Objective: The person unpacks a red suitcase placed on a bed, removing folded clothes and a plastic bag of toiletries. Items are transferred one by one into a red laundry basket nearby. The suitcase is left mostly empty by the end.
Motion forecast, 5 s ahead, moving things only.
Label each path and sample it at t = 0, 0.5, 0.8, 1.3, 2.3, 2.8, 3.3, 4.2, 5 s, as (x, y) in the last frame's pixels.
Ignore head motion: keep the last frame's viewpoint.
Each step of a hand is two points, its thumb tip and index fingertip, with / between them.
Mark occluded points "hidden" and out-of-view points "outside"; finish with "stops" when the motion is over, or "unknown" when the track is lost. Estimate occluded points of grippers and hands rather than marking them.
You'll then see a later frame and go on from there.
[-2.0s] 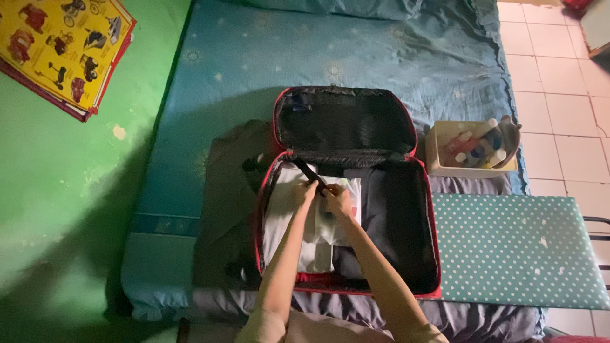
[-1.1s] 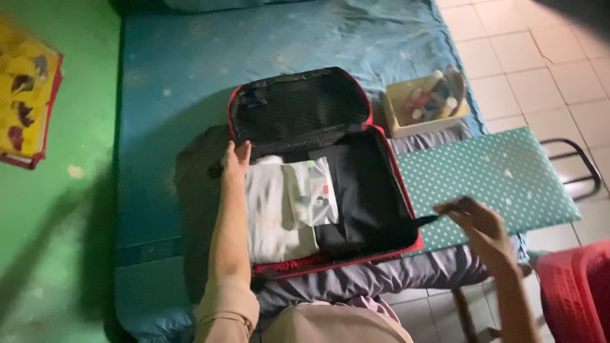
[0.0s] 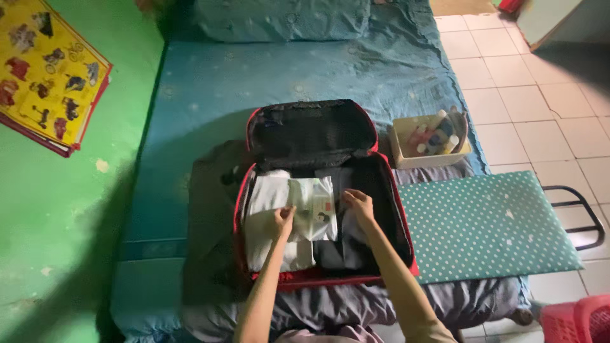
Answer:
translucent plastic zip pouch: (312, 209) (316, 198) (317, 197) (319, 225) (306, 222) (307, 223) (301, 223) (297, 208) (282, 216)
small white printed packet: (323, 209) (324, 197) (330, 205) hidden hidden hidden hidden (309, 211) (288, 240)
black buckle strap: (412, 287) (403, 288) (398, 288) stops
left hand: (296, 202)/(288, 203) (302, 205)/(300, 202) (305, 206)/(298, 199) (300, 200)/(300, 194) (273, 196)/(272, 195) (267, 197)/(267, 195) (271, 192)/(273, 190) (292, 206)/(299, 199) (286, 209)/(288, 199)
right hand: (346, 191)/(343, 189) (328, 188)/(328, 189) (329, 188)/(326, 175) (329, 214)/(325, 196) (338, 209)/(336, 201) (344, 216)/(341, 196) (328, 214)/(323, 205) (324, 216)/(322, 209) (298, 222)/(309, 206)

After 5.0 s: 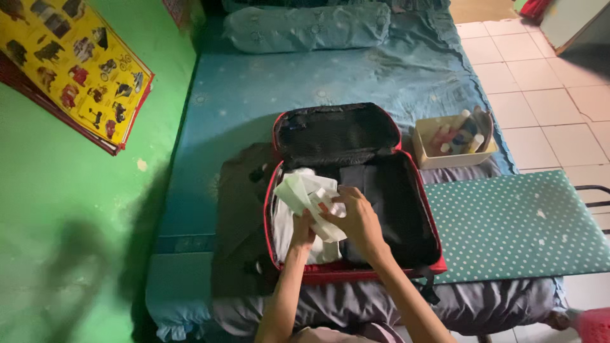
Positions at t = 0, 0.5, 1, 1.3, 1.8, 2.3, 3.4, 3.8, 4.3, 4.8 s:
translucent plastic zip pouch: (309, 204) (317, 212) (399, 210) (420, 195) (417, 194) (415, 192) (445, 208) (449, 213) (448, 209) (428, 206)
small white printed packet: (324, 202) (341, 200) (462, 188) (458, 151) hidden hidden hidden hidden hidden hidden
white tube with black cap: hidden hidden hidden hidden hidden hidden (433, 205) (437, 208) (439, 208) (419, 202)
left hand: (308, 208)/(311, 199) (310, 214)/(310, 208) (386, 207)/(393, 206) (406, 190)/(413, 191) (397, 188)/(405, 190) (394, 183)/(406, 185) (436, 196)/(432, 198) (440, 199)/(437, 203) (440, 200)/(434, 203) (437, 196)/(429, 205)
right hand: (323, 213)/(333, 199) (345, 199)/(351, 196) (479, 186)/(465, 189) (473, 152)/(462, 157) (421, 148)/(431, 151) (423, 144)/(425, 144) (462, 228)/(454, 217) (460, 202)/(452, 199) (463, 195)/(455, 190) (426, 224)/(416, 212)

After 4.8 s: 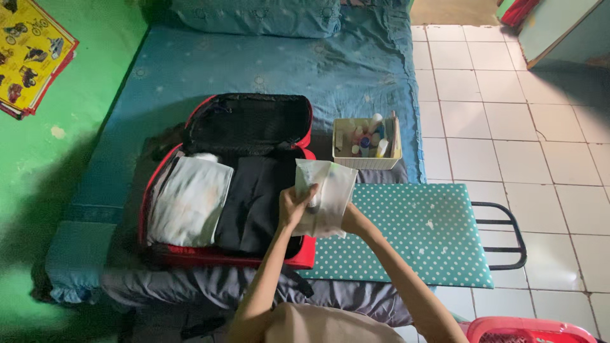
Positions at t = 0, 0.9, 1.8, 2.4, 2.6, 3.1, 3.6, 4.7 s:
translucent plastic zip pouch: (323, 198) (327, 200) (333, 207) (334, 213) (334, 213) (333, 212) (309, 193) (319, 185)
white tube with black cap: (315, 193) (314, 190) (323, 201) (329, 207) (330, 207) (336, 209) (350, 196) hidden
green toothbrush: (326, 198) (327, 198) (336, 198) hidden hidden hidden (309, 190) (314, 179)
left hand: (316, 188)/(312, 196) (320, 189)/(314, 193) (315, 204)/(317, 204) (320, 210)/(323, 198) (322, 210)/(324, 201) (323, 213)/(324, 200) (300, 192)/(298, 185) (307, 180)/(313, 185)
right hand: (329, 216)/(323, 203) (326, 225)/(321, 213) (341, 209)/(340, 203) (341, 216)/(341, 208) (339, 219)/(338, 204) (344, 217)/(338, 210) (359, 207)/(354, 207) (342, 156)/(347, 153)

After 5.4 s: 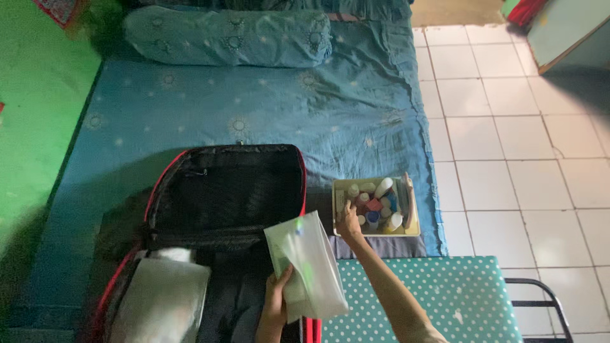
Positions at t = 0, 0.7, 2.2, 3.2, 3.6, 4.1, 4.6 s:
translucent plastic zip pouch: (306, 267) (324, 313) (341, 342) (321, 312) (319, 312) (321, 309) (317, 325)
pale green sachet: (292, 270) (305, 313) (326, 339) (329, 334) (334, 332) (341, 311) (353, 300)
green toothbrush: (304, 259) (324, 304) (347, 331) (318, 306) (316, 303) (323, 305) (327, 314)
left hand: (289, 268)/(298, 266) (301, 316)/(310, 301) (305, 310)/(314, 298) (290, 302)/(296, 288) (307, 314)/(310, 295) outside/(321, 310) outside/(322, 325)
right hand: (337, 208)/(344, 201) (374, 338)/(368, 322) (346, 337)/(347, 325) (353, 318)/(356, 316) (362, 316)/(360, 317) (371, 301)/(374, 301) (379, 292)/(384, 289)

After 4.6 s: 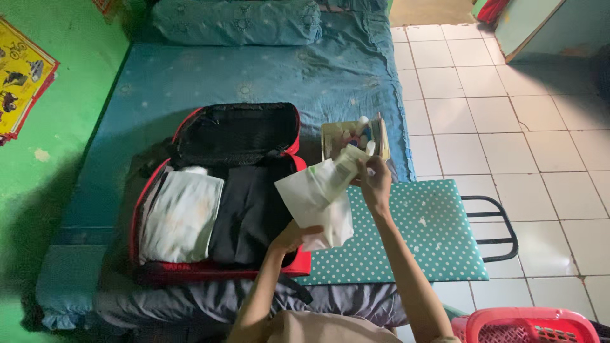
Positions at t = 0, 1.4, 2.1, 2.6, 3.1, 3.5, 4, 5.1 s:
translucent plastic zip pouch: (315, 207) (307, 202) (301, 149) (300, 147) (308, 147) (309, 147) (320, 168) (347, 184)
pale green sachet: (342, 172) (363, 192) (349, 131) (351, 135) (344, 144) (346, 136) hidden hidden
green toothbrush: (323, 198) (309, 200) (303, 149) (302, 148) (310, 148) (311, 147) (322, 165) (348, 188)
left hand: (324, 229)/(320, 211) (311, 217)/(307, 204) (306, 160)/(302, 155) (305, 155)/(299, 151) (312, 154)/(307, 150) (313, 156)/(309, 153) (321, 175)/(318, 166) (329, 209)/(328, 204)
right hand: (360, 162)/(364, 164) (374, 196)/(370, 192) (357, 132)/(356, 133) (346, 134)/(351, 127) (343, 142)/(347, 139) (345, 140)/(348, 131) (344, 174)/(339, 171) (348, 200)/(349, 186)

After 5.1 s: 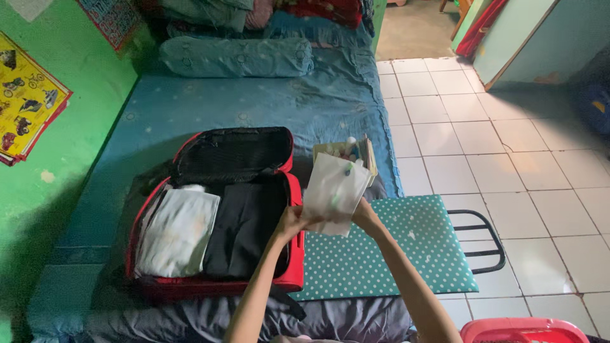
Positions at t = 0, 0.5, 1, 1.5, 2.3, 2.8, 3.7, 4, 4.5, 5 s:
translucent plastic zip pouch: (335, 194) (335, 189) (342, 197) (334, 202) (305, 209) (305, 207) (302, 197) (303, 186) (308, 165) (325, 170)
green toothbrush: (335, 197) (337, 195) (336, 197) (344, 194) (359, 189) (342, 177) (326, 160) (331, 162) hidden hidden
left hand: (319, 219)/(318, 214) (321, 225)/(320, 216) (316, 210)/(319, 204) (315, 202)/(319, 203) (288, 205)/(294, 205) (290, 201)/(293, 203) (287, 191)/(295, 199) (290, 181)/(295, 187) (291, 170)/(295, 169) (291, 185)/(289, 184)
right hand: (336, 208)/(337, 196) (337, 208)/(337, 201) (333, 207)/(335, 200) (338, 195)/(338, 196) (363, 182)/(360, 182) (349, 167)/(347, 168) (324, 164)/(327, 162) (327, 162)/(329, 167) (338, 184)/(334, 184) (361, 169)/(358, 169)

